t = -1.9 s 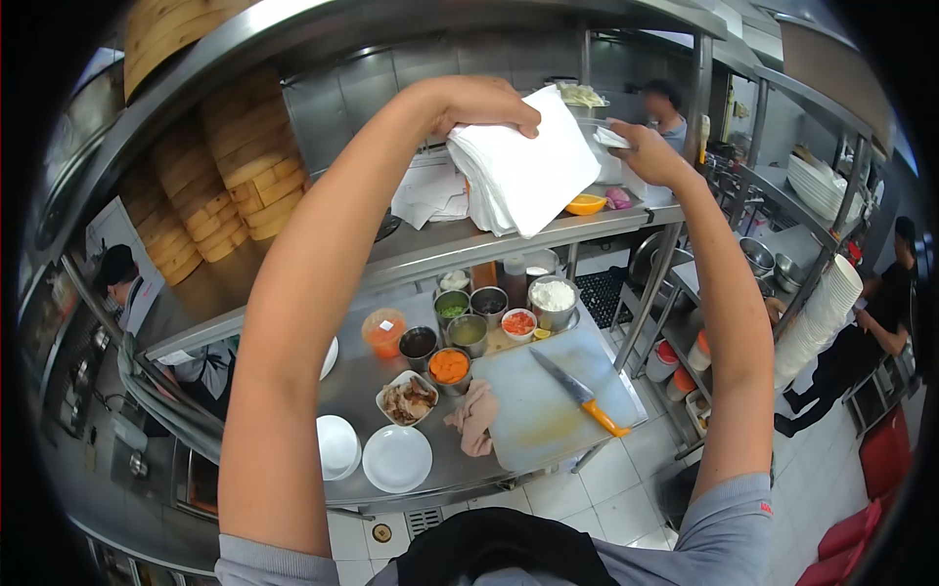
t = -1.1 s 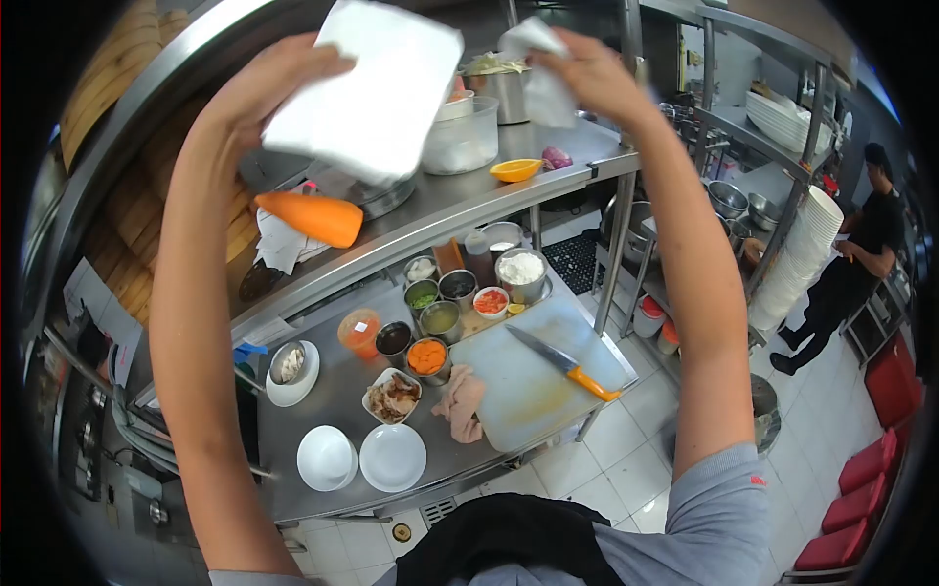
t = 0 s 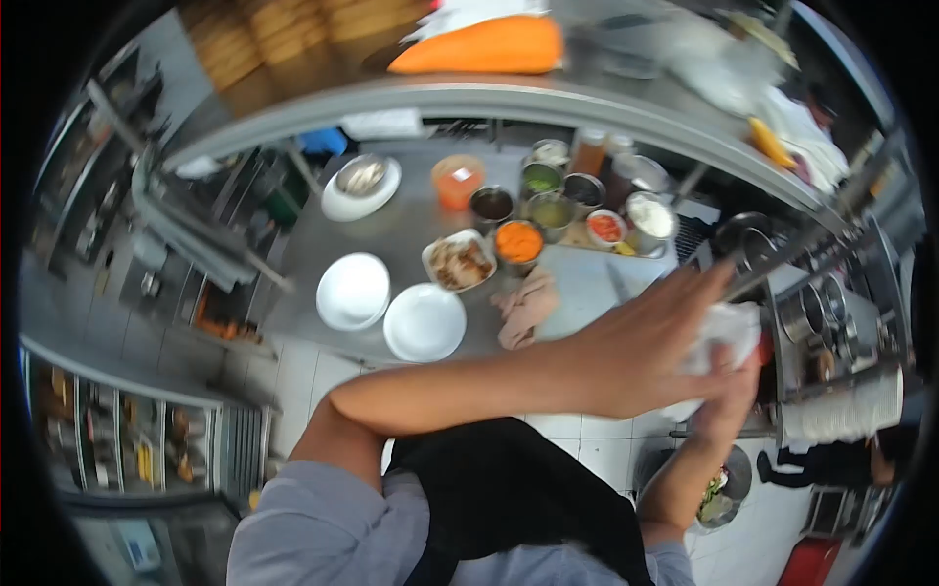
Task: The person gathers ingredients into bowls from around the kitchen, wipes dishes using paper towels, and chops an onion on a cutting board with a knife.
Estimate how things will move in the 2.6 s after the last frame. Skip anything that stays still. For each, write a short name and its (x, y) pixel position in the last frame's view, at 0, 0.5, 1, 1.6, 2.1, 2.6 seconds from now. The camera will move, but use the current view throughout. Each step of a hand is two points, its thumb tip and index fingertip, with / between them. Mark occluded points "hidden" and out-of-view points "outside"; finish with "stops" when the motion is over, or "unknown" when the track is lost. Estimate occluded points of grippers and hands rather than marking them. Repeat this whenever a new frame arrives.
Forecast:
single white paper towel: (719, 344) (429, 334) (410, 317) hidden hidden hidden
white bowl: (352, 290) (352, 290) (350, 290) (412, 313) (343, 271) (304, 260)
small white plate: (424, 322) (424, 322) (424, 322) (421, 324) (351, 276) (296, 272)
left hand: (716, 374)/(715, 265) (409, 346)/(406, 350) (332, 307)/(336, 314) (370, 312)/(380, 311) (319, 280)/(315, 275) (276, 296)/(286, 292)
right hand: (719, 346)/(717, 311) (444, 332)/(452, 325) (415, 344)/(416, 325) (448, 339)/(456, 332) (370, 288)/(382, 278) (324, 264)/(326, 255)

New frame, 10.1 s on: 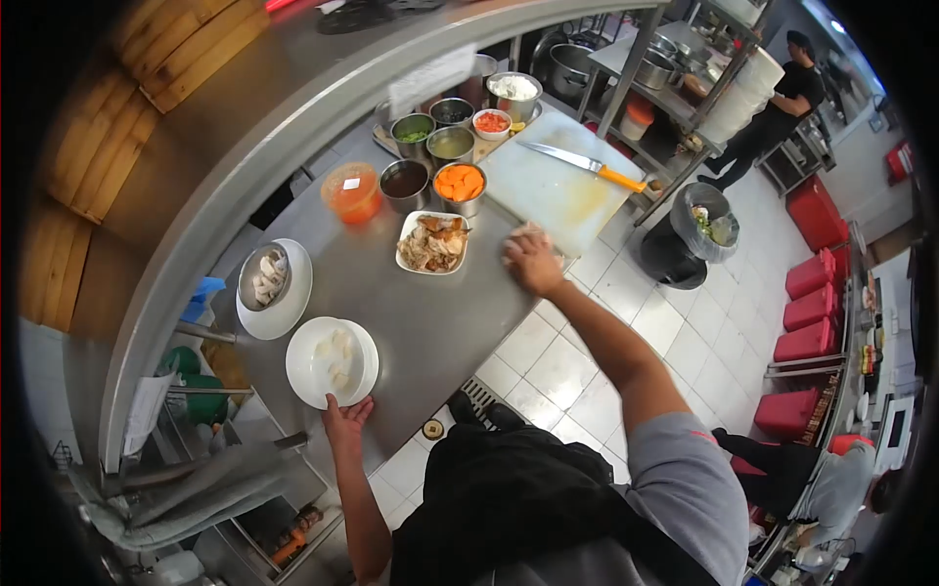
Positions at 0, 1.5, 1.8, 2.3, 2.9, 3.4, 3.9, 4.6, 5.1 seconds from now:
white bowl: (324, 362) (393, 280) (393, 280) hidden hidden hidden hidden hidden hidden
small white plate: (343, 363) (402, 295) (402, 295) hidden hidden hidden hidden hidden hidden
pink cloth: (528, 243) (577, 179) (562, 181) (561, 192) (561, 192) hidden hidden hidden hidden
left hand: (327, 394)/(334, 389) (569, 252)/(565, 249) (578, 202)/(567, 186) (685, 200)/(680, 188) (698, 263)/(692, 258) (738, 262)/(732, 265) (765, 245)/(764, 257) (758, 224)/(750, 238) (763, 230)/(756, 243)
right hand: (511, 268)/(508, 252) (592, 188)/(591, 174) (588, 188)/(592, 167) (734, 330)/(735, 327) (770, 292)/(770, 289) (784, 358)/(783, 361) (775, 195)/(774, 195) (710, 149)/(709, 147) (695, 141)/(694, 143)

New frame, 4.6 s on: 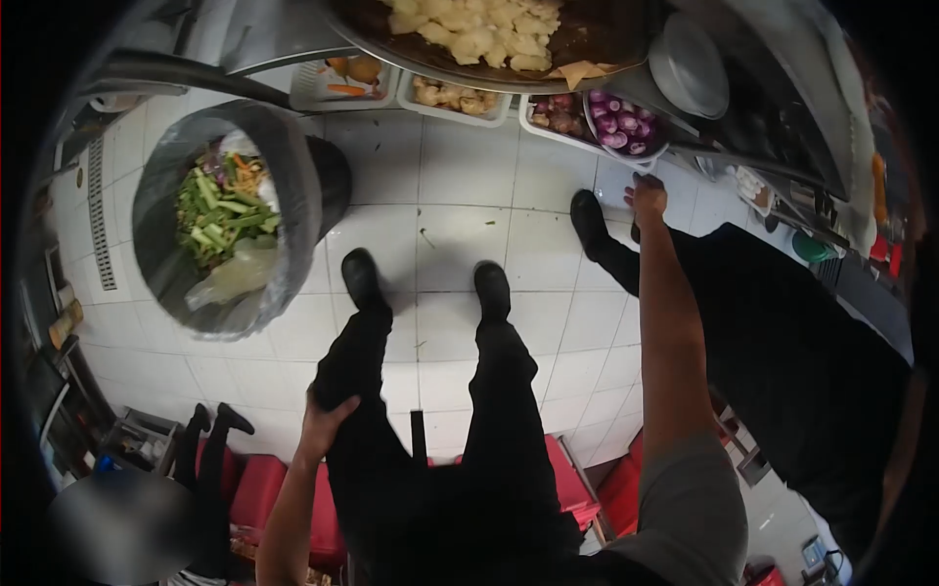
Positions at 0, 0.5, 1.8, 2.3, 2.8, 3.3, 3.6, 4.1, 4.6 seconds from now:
peeled red onion: hidden hidden hidden hidden hidden (646, 139) (465, 243) hidden hidden
left hand: (357, 401)/(328, 379) (371, 420)/(336, 401) (337, 431)/(330, 406) (377, 433)/(363, 415) (368, 416)/(361, 407) (364, 424)/(359, 413) (352, 433)/(342, 419) unknown
right hand: (632, 173)/(642, 172) (637, 135)/(636, 139) (471, 352)/(477, 319) (647, 158)/(655, 158) (644, 128)/(655, 122) (655, 148)/(649, 138) (482, 264)/(477, 228) unknown

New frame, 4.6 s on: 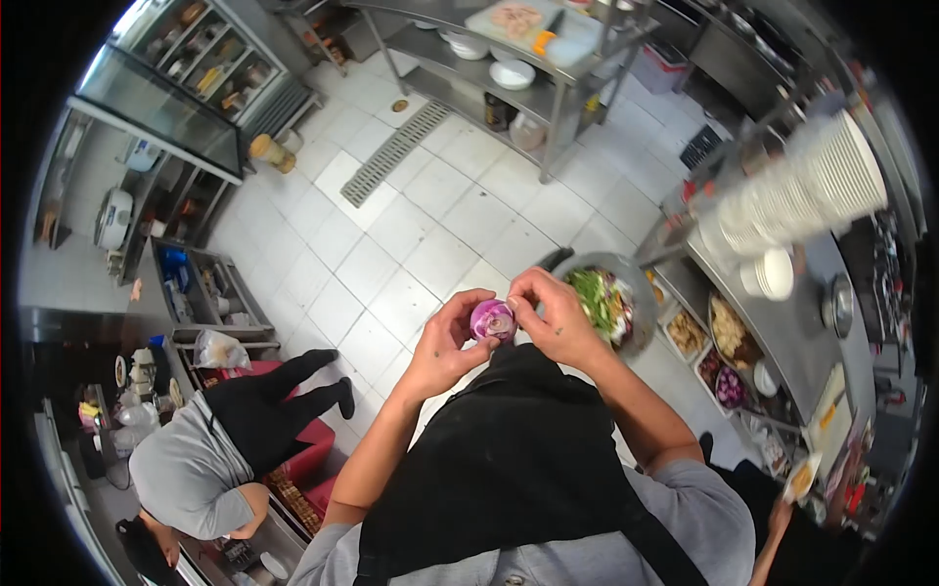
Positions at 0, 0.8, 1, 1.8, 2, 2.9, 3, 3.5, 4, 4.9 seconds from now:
peeled red onion: (493, 321) (370, 97) (403, 59) (515, 8) (543, 12) (549, 26) (549, 22) (546, 18) (549, 19) (540, 20)
left hand: (493, 342)/(490, 297) (372, 100)/(365, 79) (400, 61)/(396, 42) outside (545, 7)/(548, 5) (548, 22)/(554, 19) (544, 18)/(549, 15) (541, 16)/(547, 11) (543, 19)/(551, 12) (509, 15)/(516, 12)
right hand: (515, 299)/(516, 299) (402, 88)/(407, 87) (502, 137)/(508, 140) (536, 40)/(552, 31) (551, 42)/(562, 39) (542, 46)/(551, 49) (542, 43)/(551, 45) (540, 25)/(548, 24) (548, 31)/(556, 34) (541, 40)/(550, 42)

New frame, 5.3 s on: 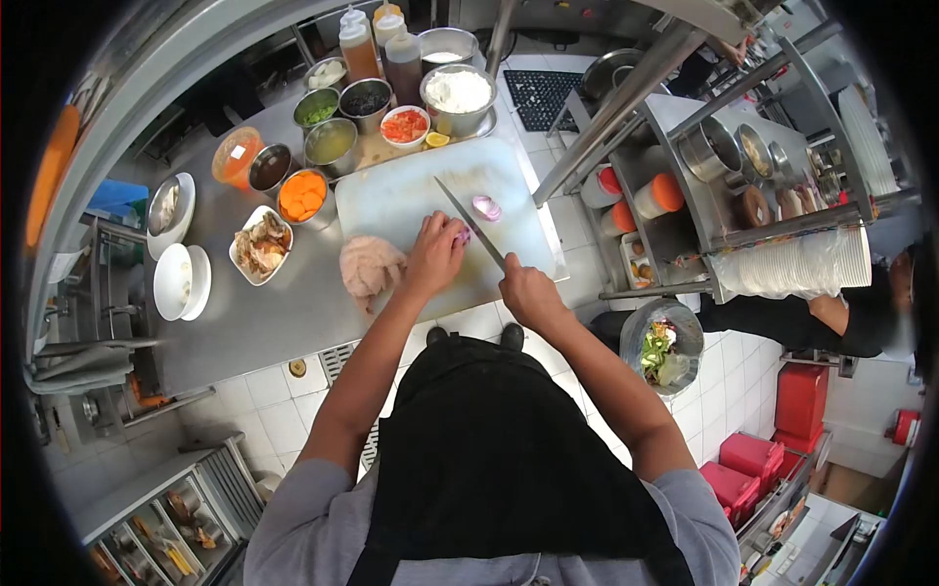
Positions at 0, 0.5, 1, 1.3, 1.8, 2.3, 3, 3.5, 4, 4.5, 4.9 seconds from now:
orange-handled knife: (477, 230) (464, 221) (459, 219) (458, 219) (450, 218) (453, 220) (451, 223) (442, 220) (443, 221) (438, 223) (466, 211)
left hand: (460, 240)/(460, 230) (460, 244)/(464, 237) (458, 246)/(462, 240) (458, 246)/(464, 239) (455, 248)/(461, 243) (454, 250)/(458, 244) (450, 253)/(457, 244) (448, 255)/(455, 245) (446, 259)/(453, 246) (442, 257)/(448, 247) (441, 248)/(441, 235)
right hand: (507, 280)/(515, 270) (497, 260)/(504, 250) (489, 258)/(496, 246) (488, 258)/(494, 238) (482, 261)/(490, 246) (482, 261)/(490, 247) (478, 264)/(488, 248) (472, 268)/(481, 251) (469, 264)/(481, 249) (463, 269)/(472, 254) (486, 262)/(498, 251)

